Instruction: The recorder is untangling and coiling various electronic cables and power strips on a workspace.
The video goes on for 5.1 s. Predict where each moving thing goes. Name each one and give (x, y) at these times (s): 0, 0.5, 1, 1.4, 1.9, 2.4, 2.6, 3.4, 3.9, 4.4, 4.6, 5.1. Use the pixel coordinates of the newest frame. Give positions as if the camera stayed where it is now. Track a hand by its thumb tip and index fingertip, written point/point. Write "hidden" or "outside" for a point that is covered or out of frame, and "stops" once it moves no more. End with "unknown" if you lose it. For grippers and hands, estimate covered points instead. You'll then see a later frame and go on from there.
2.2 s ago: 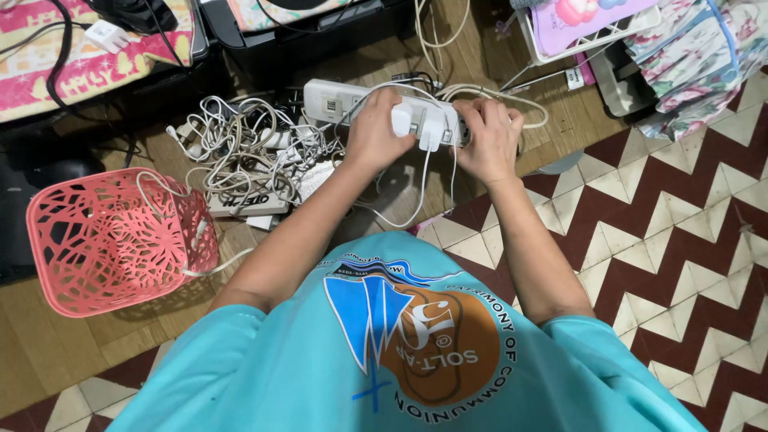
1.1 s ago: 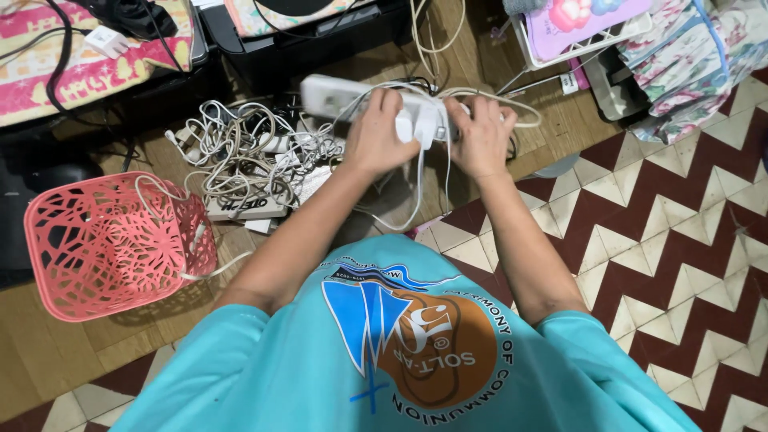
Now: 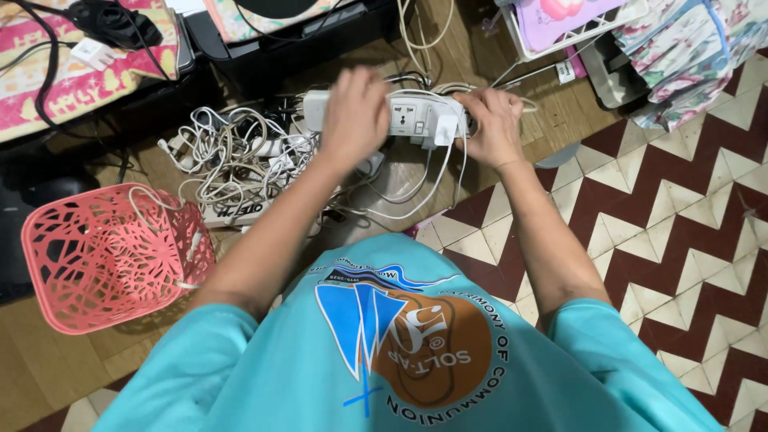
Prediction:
white power strip: (394, 116) (398, 138) (410, 124) (410, 128) (413, 126) (416, 126) (418, 126) (432, 63) (354, 48) (359, 56) (310, 59) (222, 66)
beige power strip cord: (486, 94) (486, 94) (486, 94) (486, 94) (486, 94) (486, 94) (486, 94) (486, 94) (461, 49) (442, 71) (437, 44) (381, 38)
white rectangular charger with cable: (445, 128) (445, 128) (445, 128) (449, 128) (453, 129) (454, 132) (449, 136) (423, 133) (414, 143) stops
left hand: (383, 105)/(384, 94) (406, 130)/(399, 132) (405, 122)/(394, 113) (408, 124)/(400, 127) (412, 128)/(403, 119) (415, 128)/(403, 122) (413, 128)/(399, 121) (395, 93)/(383, 74) (333, 68)/(341, 55) (327, 55)/(360, 36) (272, 36)/(309, 12) (196, 16)/(204, 31)
right hand: (458, 138)/(457, 97) (459, 138)/(449, 106) (473, 155)/(471, 130) (429, 136)/(456, 120) (437, 137)/(459, 128) (441, 137)/(459, 129) (433, 140)/(458, 132) (399, 164)/(403, 147) (466, 108)/(486, 86) (364, 94)/(370, 70) (344, 87)/(345, 66) outside

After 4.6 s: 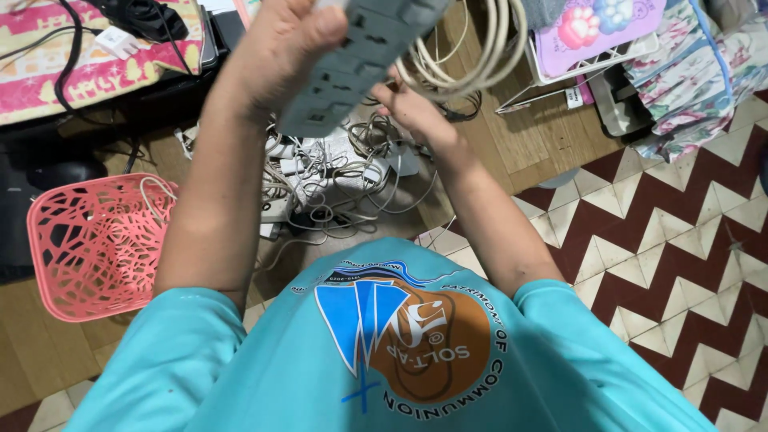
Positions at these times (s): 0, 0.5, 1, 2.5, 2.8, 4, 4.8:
white power strip: (360, 54) (269, 54) (301, 59) (405, 117) (421, 124) (466, 101) (511, 110)
beige power strip cord: (468, 54) (416, 42) (473, 28) (525, 101) (543, 108) (677, 110) (596, 84)
left hand: (331, 28)/(362, 9) (257, 3)/(258, 19) (311, 54)/(314, 30) (390, 131)/(393, 121) (391, 140)/(403, 123) (459, 86)/(465, 83) (501, 125)/(502, 123)
right hand: (372, 88)/(374, 68) outside outside (555, 142)/(569, 115) (555, 103)/(577, 73) outside unknown

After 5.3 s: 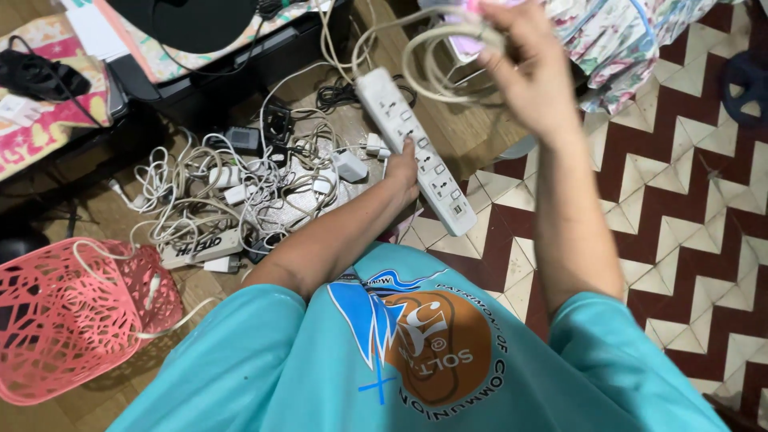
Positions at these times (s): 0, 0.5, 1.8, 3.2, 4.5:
white power strip: (415, 150) (420, 151) (406, 125) (423, 130) (423, 130)
beige power strip cord: (454, 62) (456, 58) (443, 39) (437, 74) (434, 69)
left hand: (409, 136)/(417, 143) (415, 140)/(415, 135) (422, 24)/(413, 6) (434, 80)/(423, 60) (430, 81)/(422, 59)
right hand: (485, 54)/(489, 19) (472, 78)/(491, 36) (418, 183)/(429, 131) (448, 62)/(446, 51) (450, 46)/(447, 50)

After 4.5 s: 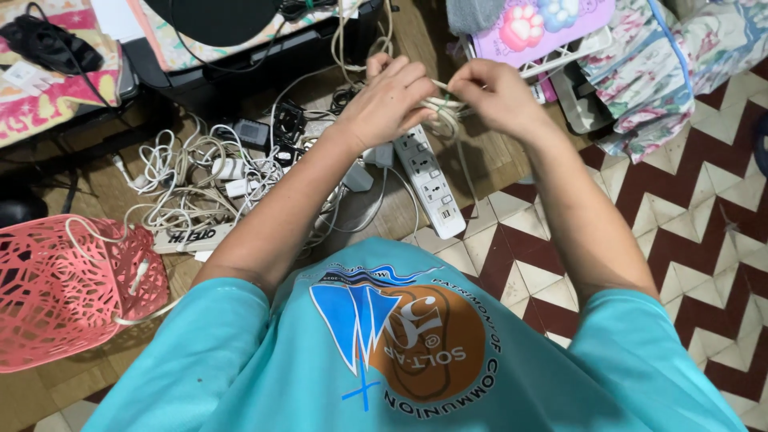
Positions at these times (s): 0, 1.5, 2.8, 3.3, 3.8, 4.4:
beige power strip cord: (439, 108) (439, 96) (417, 58) (416, 58) (401, 72) (394, 59)
left hand: (433, 119)/(428, 98) (437, 98)/(426, 77) (400, 28)/(403, 32) unknown
right hand: (457, 88)/(455, 90) (516, 18)/(512, 23) (425, 112)/(450, 84) (498, 106)/(502, 113) (583, 71)/(578, 88) (577, 79)/(580, 83)

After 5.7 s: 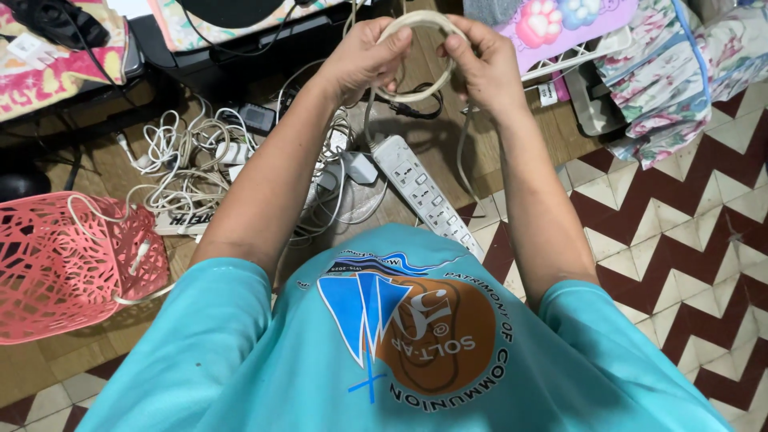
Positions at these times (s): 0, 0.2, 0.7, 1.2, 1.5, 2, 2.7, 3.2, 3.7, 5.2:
beige power strip cord: (414, 54) (407, 54) (406, 88) (408, 64) (409, 70) (411, 89) (386, 42) (409, 49) (416, 86) (410, 108)
left hand: (407, 32)/(405, 51) (401, 21)/(394, 47) (411, 73)/(398, 81) (389, 32)/(389, 58) (388, 33)/(390, 59) (415, 71)/(411, 88) (378, 9)/(395, 16) (424, 66)/(424, 67) (406, 67)/(399, 92) (419, 106)/(415, 79)
right hand: (446, 40)/(444, 24) (455, 63)/(446, 50) (501, 46)/(489, 53) (479, 51)/(466, 58) (454, 63)/(461, 31) (419, 81)/(427, 68) (417, 138)/(419, 109) (423, 94)/(432, 77) (428, 83)/(424, 29) (430, 62)/(421, 43)

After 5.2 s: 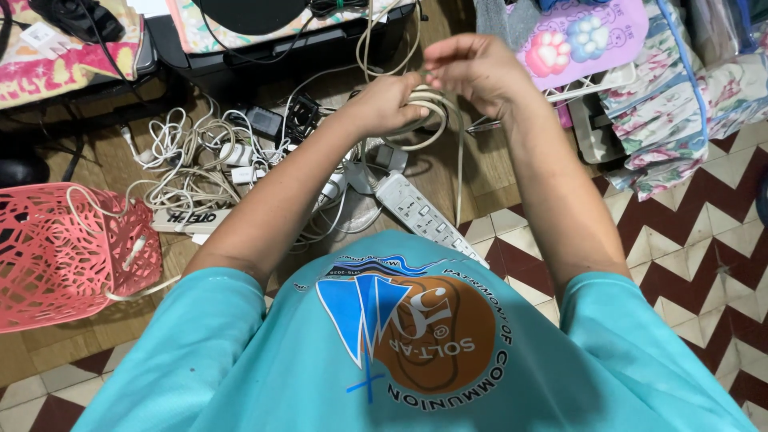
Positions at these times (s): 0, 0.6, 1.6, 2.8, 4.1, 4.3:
beige power strip cord: (418, 116) (423, 114) (416, 119) (395, 100) (334, 122) (345, 120)
left hand: (427, 115)/(424, 89) (426, 114)/(412, 88) (416, 104)/(413, 78) (389, 73)/(385, 64) (316, 109)/(303, 106) (336, 116)/(324, 113)
right hand: (440, 73)/(432, 54) (434, 69)/(432, 56) (426, 104)/(428, 81) (392, 68)/(404, 54) (325, 89)/(318, 83) (337, 71)/(333, 66)

